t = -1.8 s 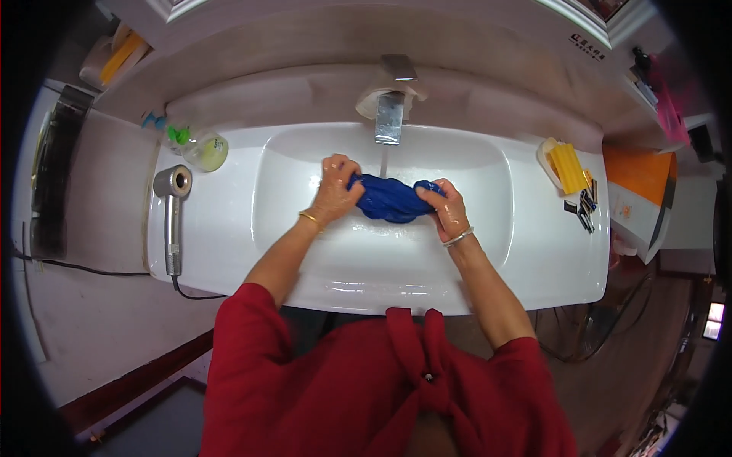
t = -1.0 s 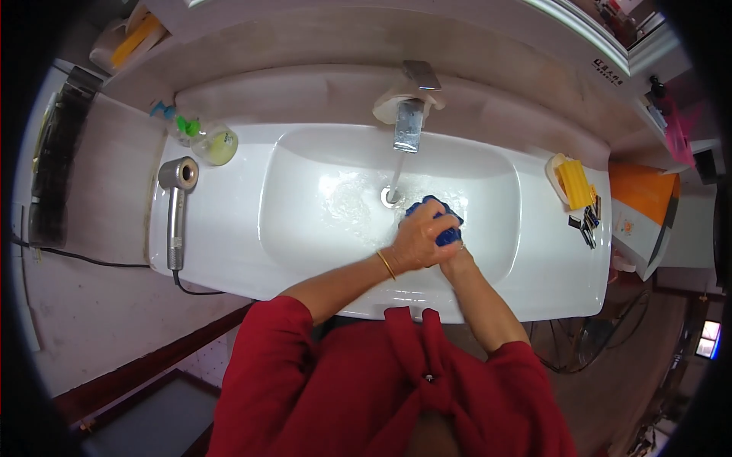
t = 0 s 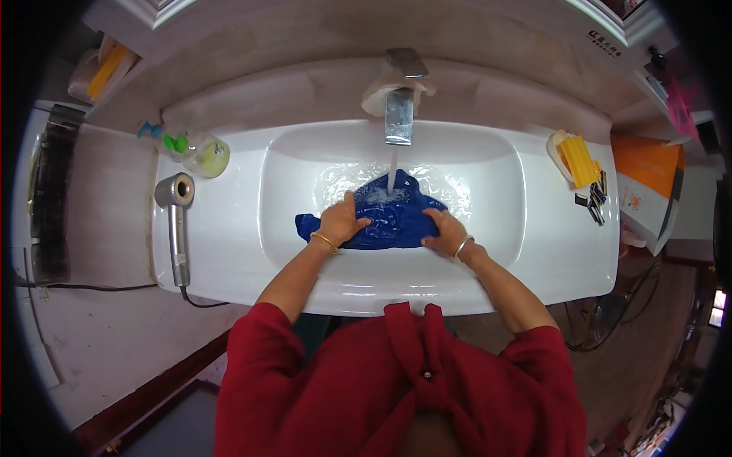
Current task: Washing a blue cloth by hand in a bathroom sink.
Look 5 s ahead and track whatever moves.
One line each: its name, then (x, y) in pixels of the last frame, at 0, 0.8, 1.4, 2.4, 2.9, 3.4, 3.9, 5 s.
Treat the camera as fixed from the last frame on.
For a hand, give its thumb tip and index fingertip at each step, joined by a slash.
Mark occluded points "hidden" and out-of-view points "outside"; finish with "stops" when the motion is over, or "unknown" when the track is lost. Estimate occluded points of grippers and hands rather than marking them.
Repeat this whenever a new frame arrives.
blue cloth: (389, 217) (426, 230) (389, 190) (419, 209) (403, 208) (416, 217) (396, 189) (402, 185)
left hand: (367, 218)/(350, 199) (396, 232)/(394, 229) (311, 152)/(314, 157) (416, 196)/(408, 174) (394, 219)/(377, 182) (433, 208)/(432, 188) (366, 197)/(340, 167) (357, 202)/(359, 187)
right hand: (425, 238)/(427, 215) (473, 240)/(463, 229) (463, 172)/(468, 159) (429, 188)/(414, 186) (444, 194)/(449, 187) (431, 185)/(413, 189) (463, 195)/(473, 182) (460, 196)/(462, 182)

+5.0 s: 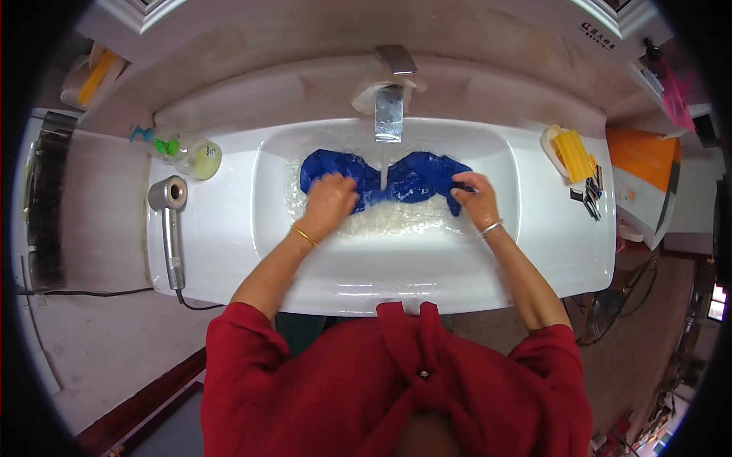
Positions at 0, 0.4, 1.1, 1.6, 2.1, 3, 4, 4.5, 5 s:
blue cloth: (395, 183) (384, 202) (399, 157) (400, 204) (473, 180) (442, 180) (393, 196) (392, 198) (418, 192)
left hand: (349, 201)/(352, 186) (331, 212)/(340, 202) (284, 163)/(285, 160) (368, 260)/(368, 251) (365, 204)/(367, 193) (409, 175)/(417, 176) (379, 171)/(376, 169) (381, 164)/(377, 161) (451, 222)/(436, 216)
right hand: (453, 193)/(455, 179) (447, 221)/(444, 216) (533, 163)/(528, 155) (415, 253)/(407, 226) (546, 148)/(539, 149) (469, 142)/(461, 139) (418, 169)/(400, 169) (413, 171)/(392, 171) (417, 183)/(391, 180)

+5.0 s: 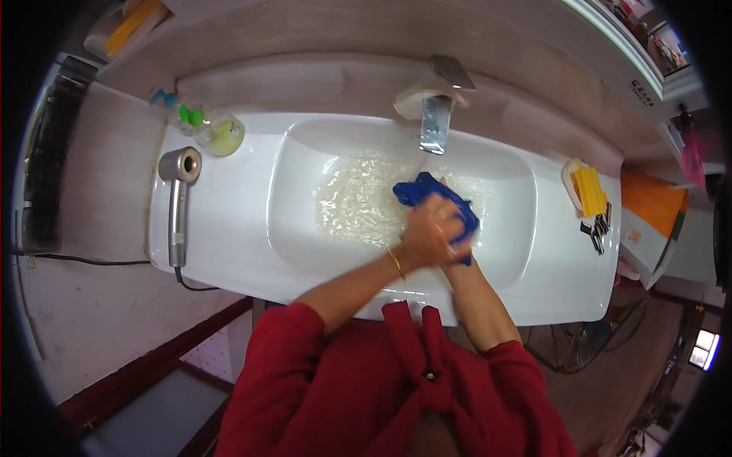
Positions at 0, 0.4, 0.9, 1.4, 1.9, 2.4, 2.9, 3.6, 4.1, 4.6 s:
blue cloth: (440, 203) (420, 191) (456, 220) (442, 202) (428, 206) (411, 197) (385, 214) (400, 197) (413, 188) (398, 199)
left hand: (469, 238)/(456, 230) (390, 159)/(409, 155) (478, 226)/(474, 216) (439, 196)/(432, 187) (416, 182)/(404, 176) (347, 191)/(348, 179) (379, 254)/(378, 236) (303, 167)/(309, 152) (321, 192)/(329, 179) (353, 246)/(364, 237)
right hand: (440, 195)/(415, 187) (439, 182)/(428, 170) (451, 194)/(424, 191) (459, 191)/(443, 183) (451, 190)/(434, 181) (481, 206)/(490, 197) (440, 253)/(435, 232) (496, 187)/(495, 183) (515, 196)/(517, 186) (406, 246)/(396, 222)

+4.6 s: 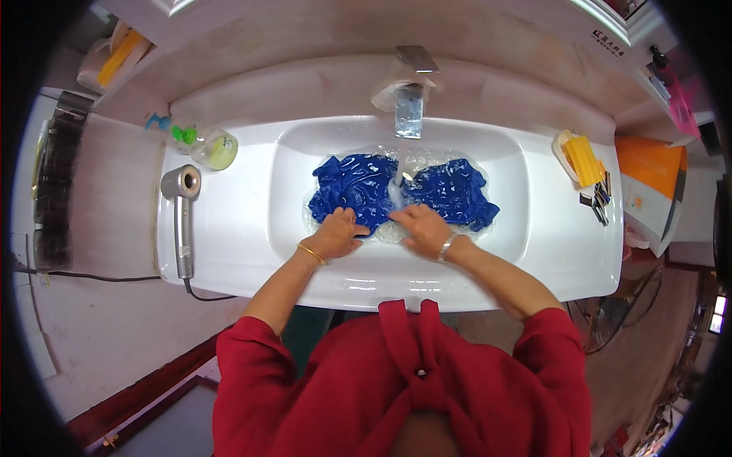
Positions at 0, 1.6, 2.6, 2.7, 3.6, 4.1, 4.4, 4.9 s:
blue cloth: (395, 193) (424, 212) (410, 206) (429, 204) (493, 208) (486, 213) (488, 207) (487, 188)
left hand: (356, 244)/(366, 233) (431, 218)/(430, 195) (397, 213)/(387, 183) (445, 223)/(442, 199) (398, 192)/(394, 186) (391, 108)/(389, 85) (431, 120)/(438, 92) (458, 217)/(450, 173)
right hand: (407, 238)/(395, 215) (453, 180)/(431, 191) (452, 191)/(451, 189) (446, 181)/(427, 189) (528, 196)/(514, 183) (510, 203)/(498, 190) (517, 196)/(505, 183) (533, 206)/(525, 174)

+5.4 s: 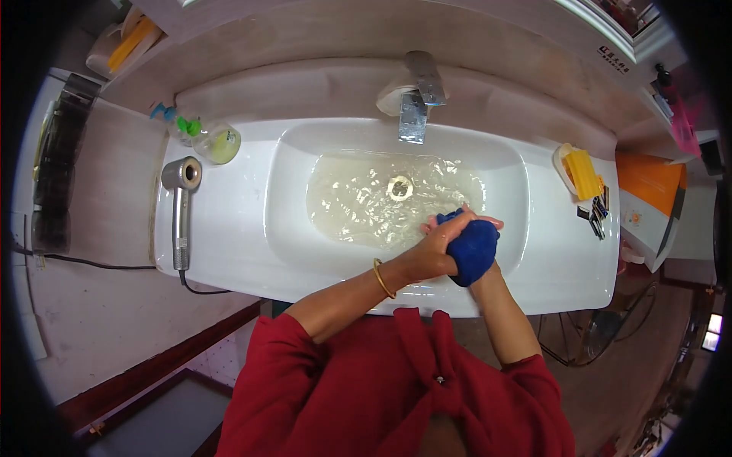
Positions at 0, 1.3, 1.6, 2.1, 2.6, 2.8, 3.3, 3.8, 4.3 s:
blue cloth: (471, 246) (372, 206) (388, 213) (496, 228) (431, 222) (404, 226) (431, 245) (410, 214) (377, 283)
left hand: (485, 265)/(501, 221) (387, 195)/(380, 186) (366, 166)/(374, 156) (402, 195)/(398, 189) (394, 173)/(415, 164) (391, 194)/(399, 192) (446, 257)/(450, 244) (387, 172)/(400, 190) (434, 210)/(410, 221)
right hand: (465, 215)/(452, 211) (361, 242)/(369, 227) (392, 230)/(377, 230) (513, 242)/(483, 235) (459, 233)/(424, 236) (422, 241)/(397, 237) (445, 207)/(421, 210) (404, 217)/(413, 189) (376, 273)/(373, 258)

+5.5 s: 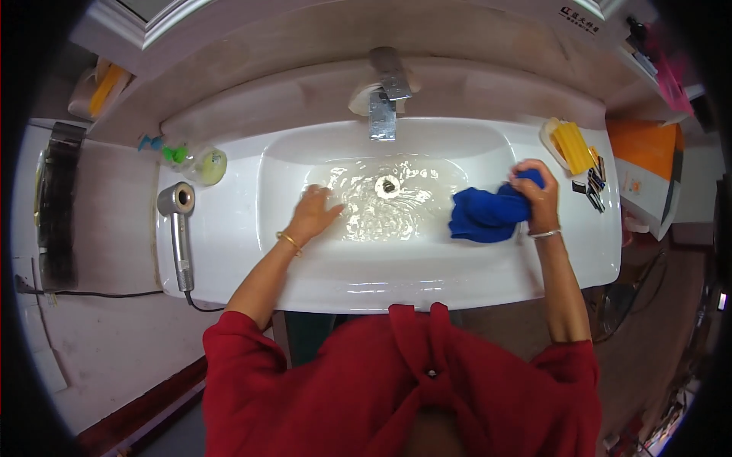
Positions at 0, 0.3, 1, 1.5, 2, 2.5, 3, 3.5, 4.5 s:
blue cloth: (494, 210) (520, 232) stops
left hand: (343, 208)/(334, 193) (326, 226)/(315, 199) (449, 235)/(457, 208) (499, 224)/(504, 187) (504, 185)/(496, 181) (450, 175)/(444, 172) (473, 192)/(466, 201) (350, 197)/(350, 200) (332, 75)/(367, 81)
right hand: (513, 184)/(518, 173) (547, 211)/(551, 202) stops

